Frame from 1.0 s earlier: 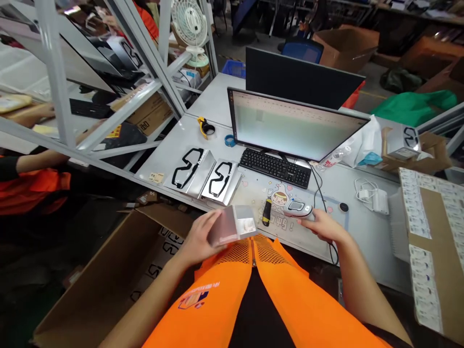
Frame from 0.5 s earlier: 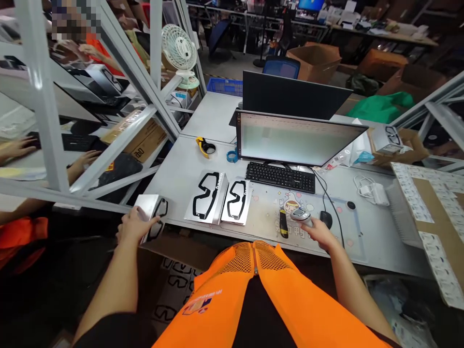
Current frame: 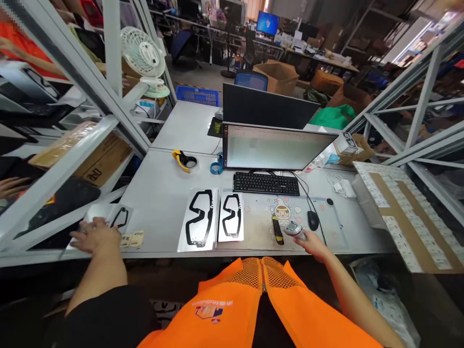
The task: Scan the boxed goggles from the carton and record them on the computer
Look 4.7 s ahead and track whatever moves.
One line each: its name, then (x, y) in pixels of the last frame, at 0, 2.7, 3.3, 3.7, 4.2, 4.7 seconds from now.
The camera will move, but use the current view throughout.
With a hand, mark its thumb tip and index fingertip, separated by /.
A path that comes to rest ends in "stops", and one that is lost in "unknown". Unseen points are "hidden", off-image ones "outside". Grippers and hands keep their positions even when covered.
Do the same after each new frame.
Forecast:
gray handheld barcode scanner: (294, 230) (294, 216) (308, 212) (303, 215) (297, 219) (295, 216)
silver goggles box: hidden (205, 216) (256, 226) (220, 223) (161, 228) (162, 230)
silver goggles box: (231, 216) (231, 216) (231, 216) (231, 216) (231, 216) (242, 214)
left hand: (132, 214)/(130, 205) (209, 218)/(189, 211) (222, 244)/(228, 220) (201, 244)/(191, 217) (167, 228)/(150, 219) (243, 233)/(237, 203)
right hand: (295, 241)/(296, 240) (294, 228)/(294, 224) (310, 229)/(295, 217) unknown

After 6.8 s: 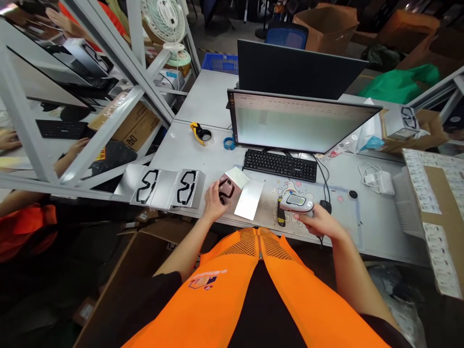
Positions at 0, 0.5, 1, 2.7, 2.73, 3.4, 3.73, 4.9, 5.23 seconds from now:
gray handheld barcode scanner: (297, 202) (289, 203) (272, 204) (297, 202) (294, 205) (286, 204) (285, 202) (283, 197) (283, 197)
silver goggles box: (231, 188) (222, 180) (224, 180) (206, 192) (206, 192) (206, 192) (206, 192) (206, 192) (214, 195)
silver goggles box: (249, 199) (249, 199) (249, 199) (243, 196) (243, 196) (241, 193) (236, 190) (217, 190) (210, 182)
left hand: (230, 199)/(219, 178) (216, 184)/(214, 181) (219, 183)/(218, 181) (235, 197)/(233, 192) (235, 196)/(234, 191) (237, 192)/(227, 187) (241, 201)/(230, 181) (129, 182)/(121, 181) (143, 180)/(132, 187)
right hand: (292, 216)/(290, 209) (285, 218)/(278, 204) (269, 214)/(268, 202) (289, 217)/(284, 204) (287, 219)/(282, 205) (283, 213)/(284, 202) unknown

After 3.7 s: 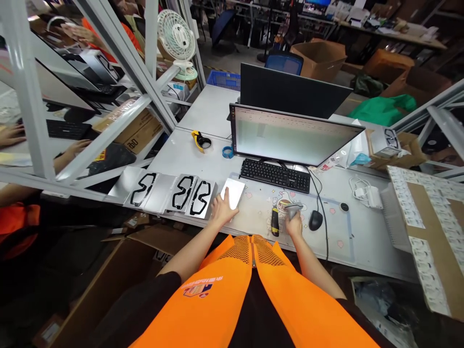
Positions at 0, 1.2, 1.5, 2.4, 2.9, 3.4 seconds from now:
gray handheld barcode scanner: (284, 213) (299, 216) stops
silver goggles box: (126, 185) (116, 182) (122, 181) (128, 190) (88, 230) outside
silver goggles box: (142, 189) (142, 189) (146, 192) (156, 199) (140, 221) outside
silver goggles box: (160, 192) (160, 192) (165, 196) (176, 201) (167, 214) (128, 338)
silver goggles box: (182, 193) (182, 193) (187, 196) (196, 199) (191, 200) (142, 299)
silver goggles box: (201, 198) (201, 198) (208, 202) (217, 204) (215, 197) (167, 270)
silver goggles box: (231, 195) (216, 197) (214, 193) (208, 192) (200, 193) (140, 275)
left hand: (236, 209)/(226, 188) (124, 186)/(116, 184) (139, 185)/(126, 191) (140, 186)/(140, 194) (103, 223)/(104, 227) outside

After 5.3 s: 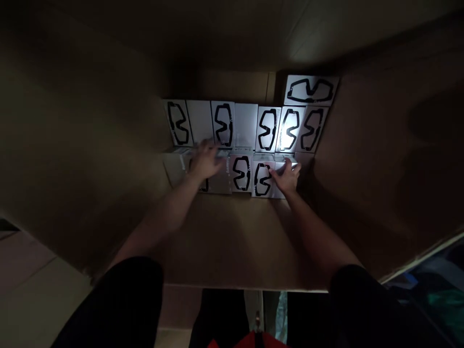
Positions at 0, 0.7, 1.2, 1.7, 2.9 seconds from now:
silver goggles box: (175, 168) (124, 230) hidden hidden hidden
silver goggles box: (197, 173) (175, 225) hidden hidden hidden
silver goggles box: (219, 172) (213, 223) hidden hidden hidden
left hand: (225, 158)/(220, 145) (205, 279)/(204, 260) unknown

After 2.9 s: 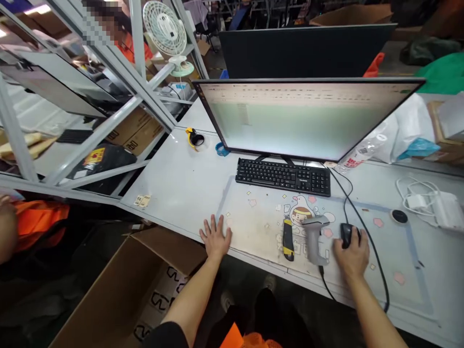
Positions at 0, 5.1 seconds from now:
left hand: (227, 229)/(221, 216) outside

